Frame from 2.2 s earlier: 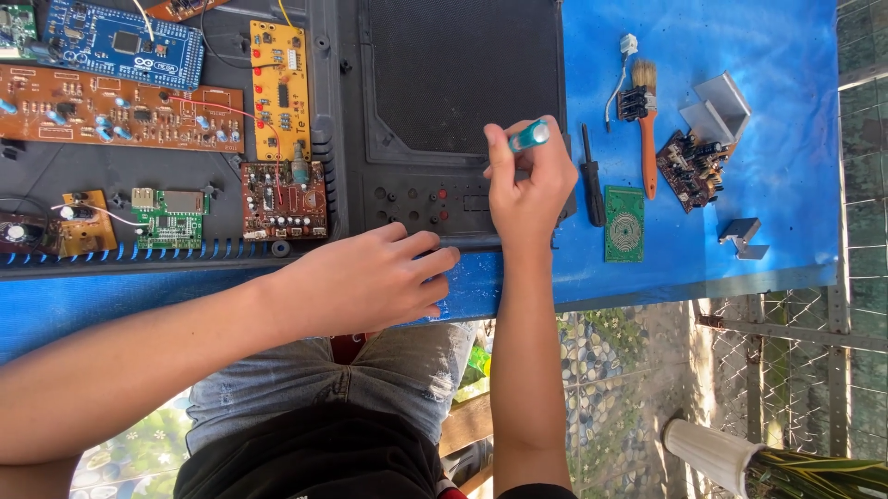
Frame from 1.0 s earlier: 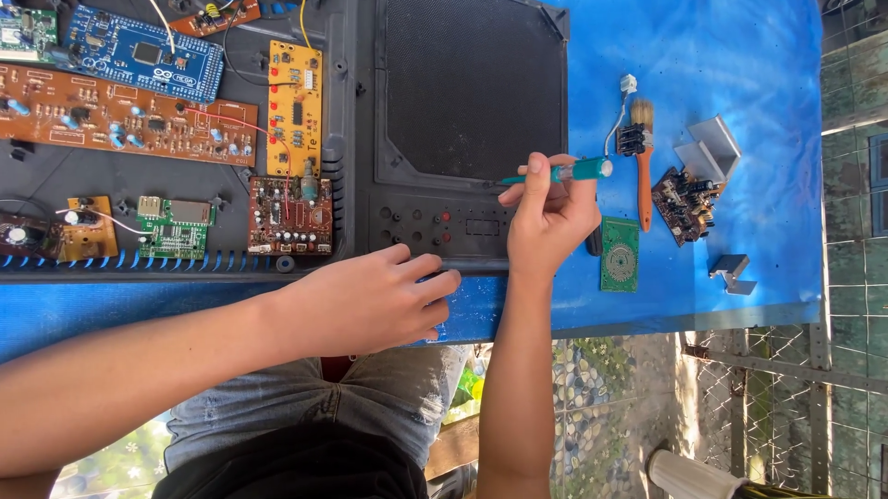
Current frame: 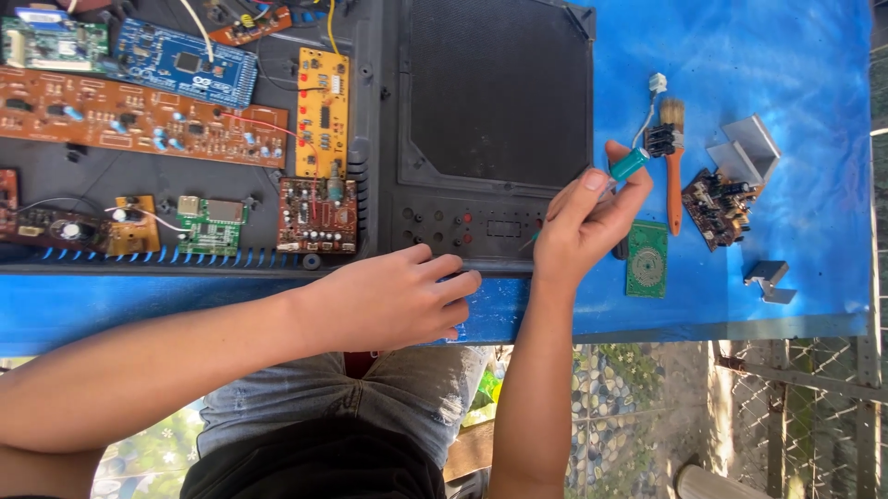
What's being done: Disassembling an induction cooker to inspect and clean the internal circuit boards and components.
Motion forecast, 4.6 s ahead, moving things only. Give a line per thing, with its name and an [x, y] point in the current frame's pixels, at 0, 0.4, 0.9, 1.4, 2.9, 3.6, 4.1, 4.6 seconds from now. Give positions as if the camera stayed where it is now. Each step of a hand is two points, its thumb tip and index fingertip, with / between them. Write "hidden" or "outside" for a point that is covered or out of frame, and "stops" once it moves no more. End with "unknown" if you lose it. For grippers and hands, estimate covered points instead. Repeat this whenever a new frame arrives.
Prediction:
teal tester screwdriver: [588, 195] [570, 195] [596, 192] [590, 198] [541, 187] [533, 193] stops
left hand: [449, 333]/[449, 306] [451, 334]/[446, 307] [449, 335]/[445, 306] [449, 334]/[446, 305] [437, 280]/[442, 270] [443, 282]/[445, 271] stops
right hand: [600, 178]/[605, 150] [588, 169]/[615, 133] [614, 176]/[657, 156] [615, 190]/[576, 178] [566, 169]/[581, 141] [559, 180]/[574, 146] [570, 184]/[579, 145] [561, 186]/[573, 156]

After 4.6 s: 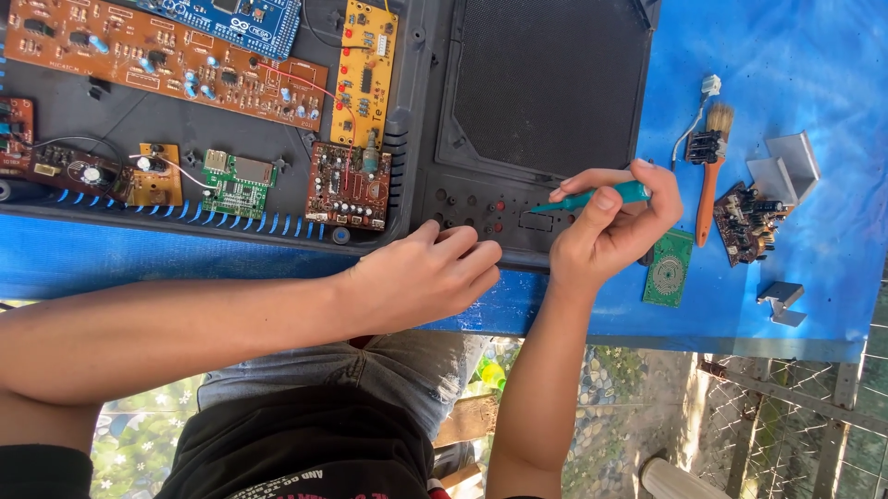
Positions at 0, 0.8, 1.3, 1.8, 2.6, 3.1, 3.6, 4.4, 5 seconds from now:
teal tester screwdriver: [586, 200] [585, 201] [593, 201] [576, 202] [568, 207] [565, 205] [550, 203] [504, 204] [518, 196]
left hand: [466, 274]/[472, 262] [461, 275]/[474, 265] [457, 274]/[465, 263] [463, 358]/[465, 350] [466, 355]/[462, 334] [463, 354]/[462, 336] [461, 353]/[461, 335] [457, 345]/[459, 340] [455, 347]/[458, 342]
right hand: [616, 192]/[634, 161] [612, 184]/[621, 163] [629, 193]/[659, 158] [631, 199]/[651, 161] [608, 195]/[627, 158] [602, 197]/[637, 166] [580, 193]/[611, 171] [514, 195]/[561, 170] [536, 185]/[580, 168]

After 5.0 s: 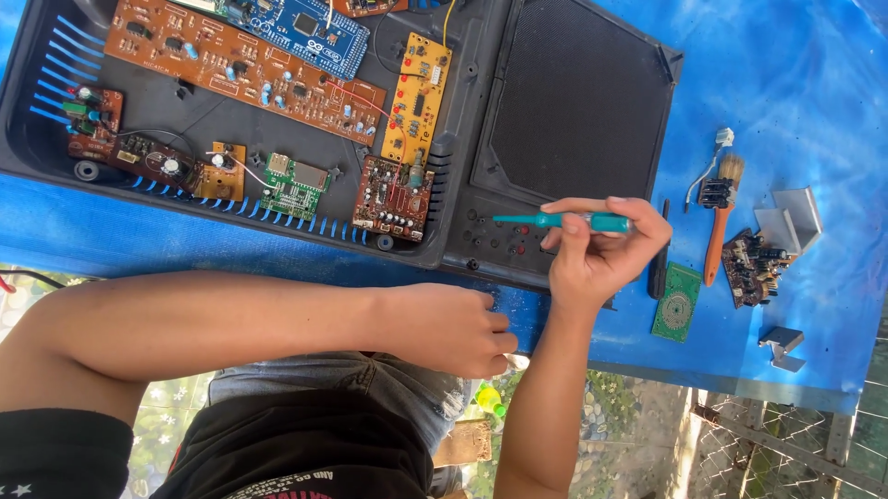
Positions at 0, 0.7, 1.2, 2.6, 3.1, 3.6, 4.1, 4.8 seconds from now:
teal tester screwdriver: [558, 220] [590, 237] [614, 246] [589, 239] [565, 238] [554, 226] [578, 231] [616, 242]
right hand: [577, 212]/[617, 200] [623, 234]/[653, 211] [652, 240]/[678, 215] [619, 239]/[649, 218] [588, 234]/[621, 216] [571, 224]/[607, 211] [604, 226]/[634, 214] [641, 232]/[671, 214]

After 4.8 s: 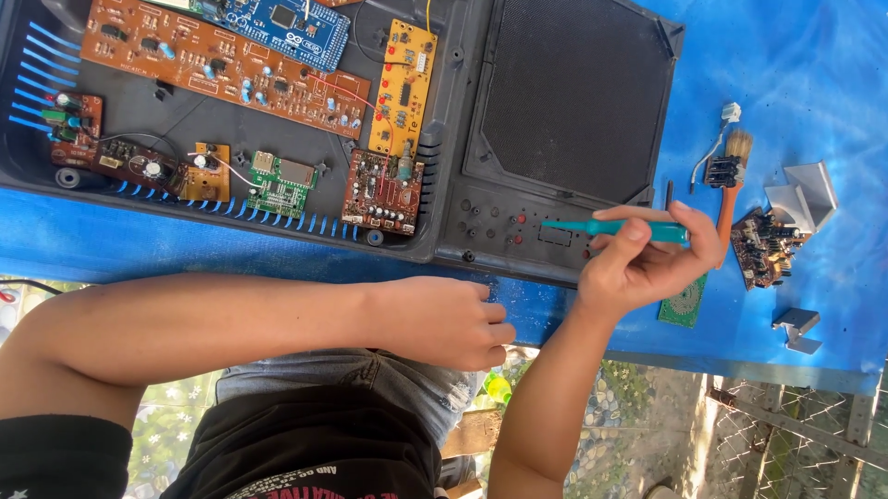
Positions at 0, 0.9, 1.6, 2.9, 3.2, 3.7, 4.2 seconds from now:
teal tester screwdriver: [612, 229] [545, 229] [580, 246] [601, 251] [577, 236] [538, 232] [574, 225]
right hand: [636, 217]/[668, 196] [553, 217]/[589, 202] [597, 235]/[631, 222] [616, 242]/[650, 229] [584, 221]/[620, 210] [533, 217]/[574, 202] [574, 207]/[613, 193]

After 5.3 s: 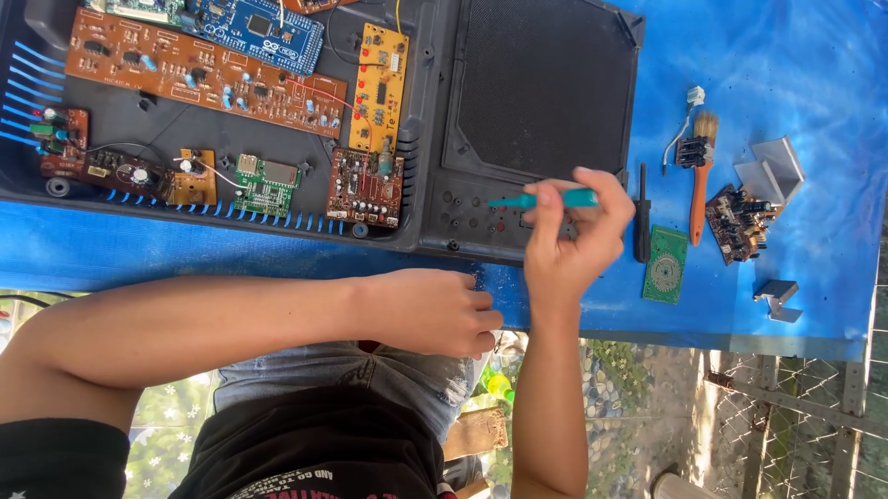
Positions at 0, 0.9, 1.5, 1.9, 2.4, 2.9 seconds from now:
teal tester screwdriver: [542, 201] [539, 198] [551, 200] [507, 195] [516, 198] [581, 217]
right hand: [557, 188]/[587, 175] [549, 179]/[579, 163] [560, 183]/[592, 171] [516, 177]/[547, 166] [524, 182]/[555, 171] [600, 202]/[624, 191]

